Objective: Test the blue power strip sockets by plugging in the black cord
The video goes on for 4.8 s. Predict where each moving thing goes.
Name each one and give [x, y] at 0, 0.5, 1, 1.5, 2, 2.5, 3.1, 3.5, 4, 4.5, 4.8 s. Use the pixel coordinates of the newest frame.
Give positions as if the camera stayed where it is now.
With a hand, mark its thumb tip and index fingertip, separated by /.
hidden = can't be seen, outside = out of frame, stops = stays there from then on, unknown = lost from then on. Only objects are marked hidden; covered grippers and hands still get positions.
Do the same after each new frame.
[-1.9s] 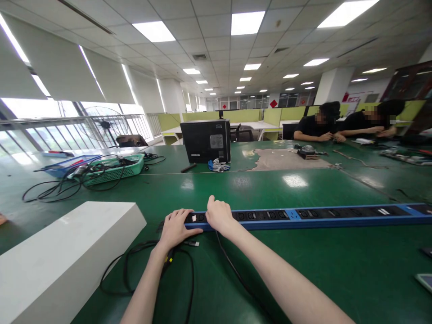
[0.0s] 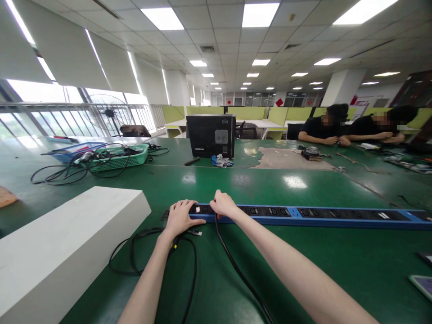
black power cord with plug: [227, 250] [224, 252] [222, 257] [218, 251] [217, 249] [221, 249] [225, 249] [262, 235] [260, 246] [281, 240] [264, 233]
right hand: [215, 202]/[216, 199] [211, 203]/[212, 198] [210, 209]/[211, 200] [211, 205]/[219, 211] [214, 212]/[217, 211] [211, 212]/[216, 213] [213, 200]/[220, 205] [238, 184]/[243, 196] [244, 197]/[253, 210] [258, 190]/[265, 193] [237, 189]/[236, 184]

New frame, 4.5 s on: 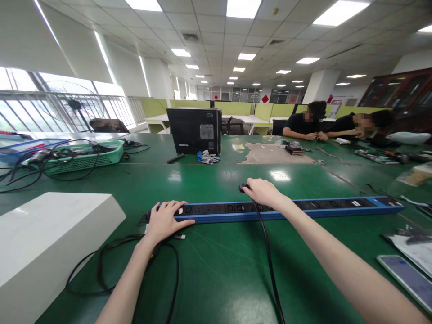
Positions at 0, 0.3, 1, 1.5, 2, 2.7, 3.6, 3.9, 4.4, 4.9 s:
black power cord with plug: [266, 238] [249, 233] [284, 192] [283, 226] [275, 222] [270, 222] [263, 199] [265, 200] [267, 199] [261, 200]
right hand: [243, 187]/[250, 190] [220, 187]/[220, 183] [229, 146]/[228, 147] [211, 200]/[212, 201] [208, 202]/[209, 203] [206, 209]/[209, 210] [203, 205]/[206, 199] [203, 205]/[207, 199] [204, 199]/[208, 198] [200, 187]/[203, 189]

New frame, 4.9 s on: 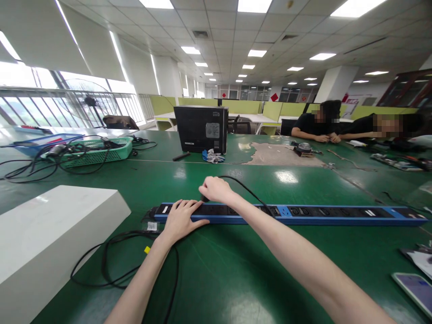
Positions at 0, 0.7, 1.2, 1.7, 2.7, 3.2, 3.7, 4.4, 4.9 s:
black power cord with plug: [265, 205] [269, 233] [271, 242] [261, 206] [274, 242] [269, 213] [270, 214] [287, 248] [288, 236]
left hand: [208, 221]/[205, 202] [208, 220]/[205, 202] [208, 221]/[205, 202] [208, 220]/[205, 202] [232, 220]/[223, 205] [233, 219]/[224, 208] [234, 220]/[225, 208] [238, 218]/[229, 200] [252, 205]/[254, 205]
right hand: [202, 188]/[206, 190] [220, 197]/[221, 198] [217, 194]/[220, 200] [218, 195]/[221, 199] [220, 197]/[221, 200] [219, 203]/[226, 205] [220, 202]/[226, 204] [262, 189]/[262, 202] [259, 197]/[258, 198]

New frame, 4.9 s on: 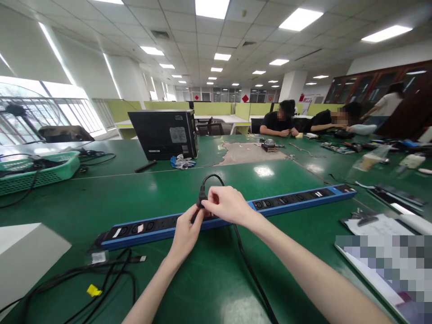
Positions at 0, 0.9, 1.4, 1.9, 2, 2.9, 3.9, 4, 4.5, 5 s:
black power cord with plug: [238, 236] [241, 238] [248, 254] [224, 260] [232, 263] [219, 270] [222, 267] [222, 267] [222, 264] [222, 267]
left hand: [204, 211]/[208, 210] [259, 247]/[263, 252] [260, 279]/[257, 315] [225, 282]/[216, 268] [216, 250]/[213, 238] [210, 227]/[206, 209] stops
right hand: [207, 202]/[209, 202] [212, 174]/[213, 171] [220, 206]/[221, 205] [220, 209]/[222, 204] [221, 208]/[223, 205] [215, 212]/[215, 205] [217, 214]/[215, 209] [216, 214]/[215, 209] [215, 215]/[215, 210] [216, 212]/[218, 207]

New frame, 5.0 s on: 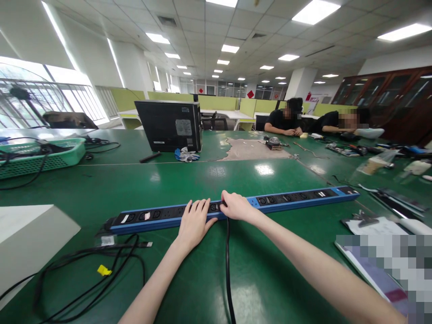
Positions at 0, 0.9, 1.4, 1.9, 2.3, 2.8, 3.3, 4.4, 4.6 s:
black power cord with plug: [227, 256] [226, 253] [227, 256] [234, 255] [264, 242] [306, 249] [295, 250] [279, 256] [276, 254]
left hand: [216, 217]/[213, 200] [217, 216]/[214, 200] [225, 214]/[226, 201] [224, 212]/[225, 200] [232, 215]/[226, 200] [235, 215]/[230, 197] [246, 212]/[242, 198] [246, 212]/[238, 198] [246, 212]/[239, 198]
right hand: [223, 204]/[224, 200] [225, 207]/[227, 200] [226, 205]/[226, 204] [226, 205]/[226, 202] [240, 177]/[238, 174] [274, 195]/[269, 192] [262, 199]/[262, 195] [259, 202]/[260, 196] [258, 203]/[259, 197]

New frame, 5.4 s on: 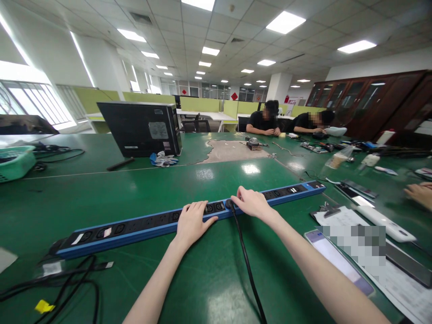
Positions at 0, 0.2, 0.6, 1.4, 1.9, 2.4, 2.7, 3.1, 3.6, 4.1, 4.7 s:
black power cord with plug: [244, 250] [244, 251] [243, 248] [244, 249] [247, 246] [276, 240] [290, 238] [287, 242] [285, 247] [286, 276] [288, 270]
left hand: [216, 216]/[210, 202] [216, 216]/[210, 202] [216, 215]/[210, 202] [216, 216]/[212, 200] [234, 209]/[231, 198] [238, 211]/[232, 197] [238, 210]/[232, 197] stops
right hand: [232, 197]/[239, 199] [227, 199]/[235, 202] [226, 200]/[233, 203] [226, 202]/[235, 204] [231, 197]/[238, 201] [248, 188]/[253, 199] [267, 185]/[273, 192] [261, 193]/[267, 197] [259, 197]/[264, 198] [264, 207]/[260, 192] [265, 203]/[263, 197]

